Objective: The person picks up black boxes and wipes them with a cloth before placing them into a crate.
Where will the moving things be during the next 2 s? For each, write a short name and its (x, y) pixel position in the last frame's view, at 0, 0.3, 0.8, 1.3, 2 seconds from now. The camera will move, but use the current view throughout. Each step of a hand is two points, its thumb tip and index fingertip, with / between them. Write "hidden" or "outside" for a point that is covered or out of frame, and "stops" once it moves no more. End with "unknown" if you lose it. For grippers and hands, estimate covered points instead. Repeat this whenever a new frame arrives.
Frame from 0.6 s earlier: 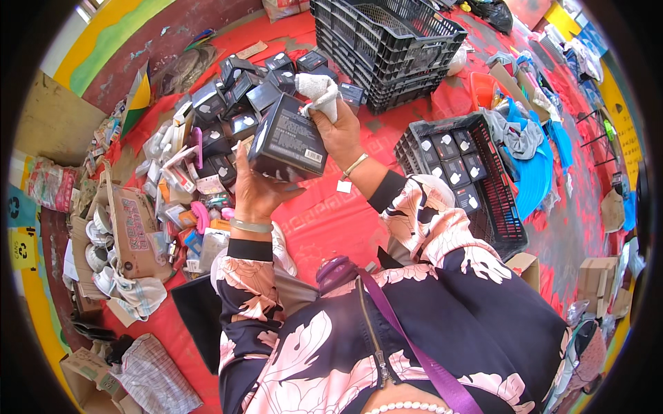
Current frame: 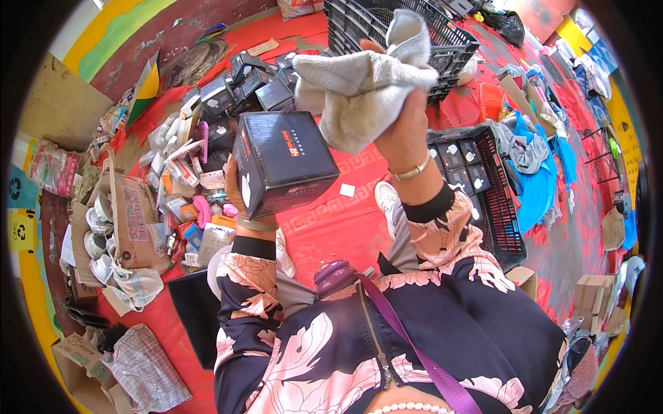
black product box: (285, 162) (291, 195) (262, 160) (261, 148) (257, 147)
white wiping cloth: (363, 88) (277, 157) (335, 128) (308, 93) (331, 124)
left hand: (226, 161)/(245, 142) (241, 159)/(262, 139) (224, 168)/(241, 152) (291, 167)/(273, 146) (216, 165)/(230, 149)
right hand: (424, 73)/(366, 48) (285, 192)/(260, 165) (336, 106)/(329, 111) (309, 105)/(285, 123) (330, 123)/(325, 113)

